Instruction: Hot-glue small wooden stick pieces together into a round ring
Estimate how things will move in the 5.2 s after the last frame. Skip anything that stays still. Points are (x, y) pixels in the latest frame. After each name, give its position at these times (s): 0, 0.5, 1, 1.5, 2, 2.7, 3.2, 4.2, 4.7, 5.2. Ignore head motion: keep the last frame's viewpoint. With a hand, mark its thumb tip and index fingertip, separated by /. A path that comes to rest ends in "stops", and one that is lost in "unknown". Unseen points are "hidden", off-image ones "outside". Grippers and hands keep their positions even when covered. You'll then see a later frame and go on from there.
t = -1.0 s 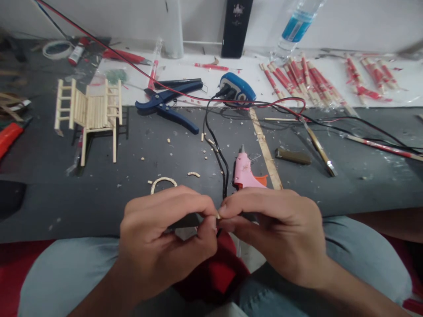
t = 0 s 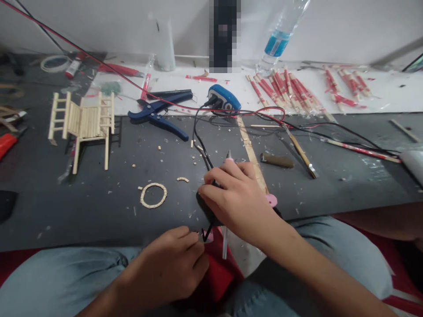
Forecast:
pink hot glue gun: (246, 180) (235, 185) (258, 185) (305, 206) (259, 205) (263, 204) (259, 205) (257, 204) (256, 203) (257, 164)
short wooden stick piece: (208, 196) (202, 191) (193, 192) (175, 192) (159, 176) (166, 181) (171, 184) (170, 186) (173, 186) (148, 169)
left hand: (199, 255)/(197, 266) (185, 198)/(194, 199) (202, 191)/(201, 197) (187, 195)/(171, 187) (171, 175)/(161, 173) (170, 179)/(162, 177) (174, 181)/(167, 178) (174, 182)/(167, 182) (173, 182)/(163, 182) (147, 168)/(142, 168)
right hand: (203, 189)/(205, 197) (252, 198)/(244, 186) (262, 204)/(260, 191) (279, 232)/(252, 228) (230, 226)/(227, 234) (227, 221)/(238, 237) (230, 228)/(240, 237) (231, 226)/(242, 237) (230, 226)/(244, 240) (253, 177)/(255, 168)

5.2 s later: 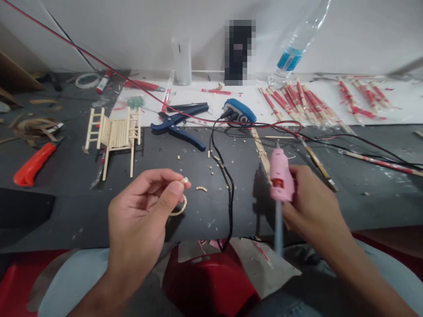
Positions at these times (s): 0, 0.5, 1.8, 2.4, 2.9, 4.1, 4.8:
pink hot glue gun: (282, 176) (266, 165) stops
short wooden stick piece: (184, 180) (164, 178) (203, 205) (215, 207) (220, 205) (225, 205) (225, 209)
curved wooden segment: (202, 188) (202, 188) (238, 200) (246, 190) (238, 198) (233, 204) (232, 208)
left hand: (183, 179)/(177, 179) (167, 179)/(161, 177) (200, 202)/(201, 201) (216, 205)/(213, 204) (221, 207)/(215, 207) (223, 207)/(220, 205) (215, 211)/(225, 212)
right hand: (273, 188)/(275, 179) (226, 187)/(213, 189) (228, 217)/(238, 201) (239, 193)/(248, 181) (237, 202)/(254, 197) (229, 206)/(247, 203) (227, 217)/(244, 207)

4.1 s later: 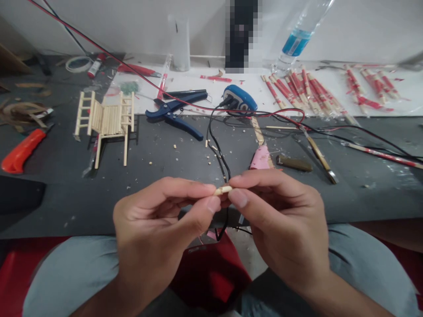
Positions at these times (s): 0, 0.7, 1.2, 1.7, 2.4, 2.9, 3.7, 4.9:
short wooden stick piece: (218, 191) (218, 194) (220, 215) (221, 216) (218, 204) (216, 198) stops
curved wooden segment: (226, 189) (226, 193) (227, 212) (227, 214) (230, 201) (230, 193) (225, 194) (225, 193)
left hand: (216, 194)/(212, 190) (208, 198)/(217, 197) (214, 212)/(217, 225) (212, 213)/(224, 224) (210, 204)/(214, 207) (214, 200)/(217, 198) (212, 199)/(221, 201) (214, 199)/(218, 193)
right hand: (222, 192)/(241, 186) (219, 203)/(237, 191) (223, 226)/(230, 211) (222, 223)/(224, 220) (223, 220)/(229, 192) (221, 199)/(228, 193) (221, 195)/(222, 197) (226, 191)/(222, 197)

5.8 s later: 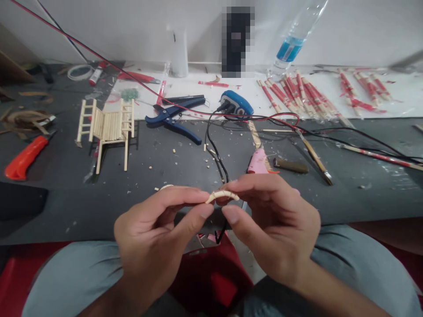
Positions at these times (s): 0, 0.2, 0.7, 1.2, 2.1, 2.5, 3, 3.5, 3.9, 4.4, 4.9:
short wooden stick piece: (210, 199) (206, 198) (209, 205) (212, 218) (211, 221) (212, 221) (211, 221) (204, 209) (200, 207) (165, 190) hidden
curved wooden segment: (225, 194) (221, 195) (221, 205) (222, 217) (221, 221) (221, 220) (220, 220) (218, 206) (211, 201) (174, 187) (169, 189)
left hand: (207, 201)/(209, 196) (203, 201)/(204, 195) (201, 207)/(207, 207) (209, 217)/(213, 221) (209, 219)/(210, 223) (212, 220)/(214, 222) (212, 220)/(214, 222) (208, 211)/(200, 208) (199, 211)/(190, 198) (151, 196)/(154, 189) (150, 194)/(157, 186)
right hand: (221, 206)/(227, 192) (220, 203)/(222, 195) (215, 209)/(212, 205) (214, 221)/(214, 224) (216, 226)/(213, 229) (215, 228)/(213, 228) (213, 226)/(211, 226) (217, 217)/(219, 193) (215, 199)/(212, 201) (183, 188)/(176, 190) (175, 189)/(170, 191)

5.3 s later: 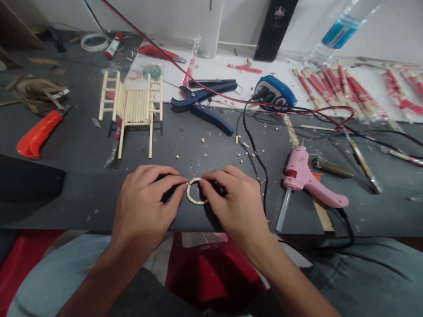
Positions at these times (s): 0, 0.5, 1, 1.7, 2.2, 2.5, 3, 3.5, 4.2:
pink hot glue gun: (304, 176) (304, 176) (304, 176) (304, 176) (304, 176) (296, 170) outside (299, 220) (273, 215)
short wooden stick piece: (187, 183) (174, 179) (177, 177) (166, 175) (164, 178) (201, 140) (197, 176) (189, 194) (194, 195)
left hand: (183, 182)/(189, 182) (170, 179)/(172, 175) (181, 179)/(177, 173) (169, 175)/(167, 170) (165, 172)/(162, 169) (205, 146)/(197, 130) (198, 175)/(191, 167) (189, 193)/(183, 189) (192, 192)/(185, 189)
right hand: (204, 179)/(198, 183) (204, 179)/(198, 184) (204, 180)/(197, 183) (195, 179)/(199, 171) (301, 195)/(282, 183) (306, 188)/(298, 169) (393, 230)/(369, 199) (281, 241)/(256, 231) (250, 231)/(243, 238)

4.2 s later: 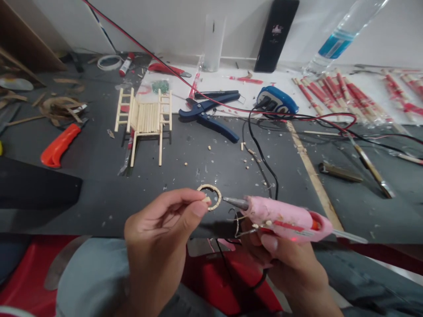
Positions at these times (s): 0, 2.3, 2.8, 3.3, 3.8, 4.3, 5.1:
pink hot glue gun: (284, 219) (282, 225) (288, 221) (324, 186) (303, 189) stops
short wooden stick piece: (207, 200) (210, 205) (203, 204) (182, 200) (176, 204) (178, 200) (188, 196)
left hand: (204, 196)/(199, 194) (207, 198)/(205, 197) (199, 197)/(198, 199) (184, 200)/(177, 197) (177, 206)/(168, 204) (179, 199)/(171, 199) (189, 197)/(184, 196)
right hand: (263, 235)/(255, 243) (247, 239)/(262, 258) (262, 231)/(255, 239) (313, 200)/(317, 198) (280, 199)/(274, 193) (209, 189)/(204, 187) (206, 191)/(211, 186)

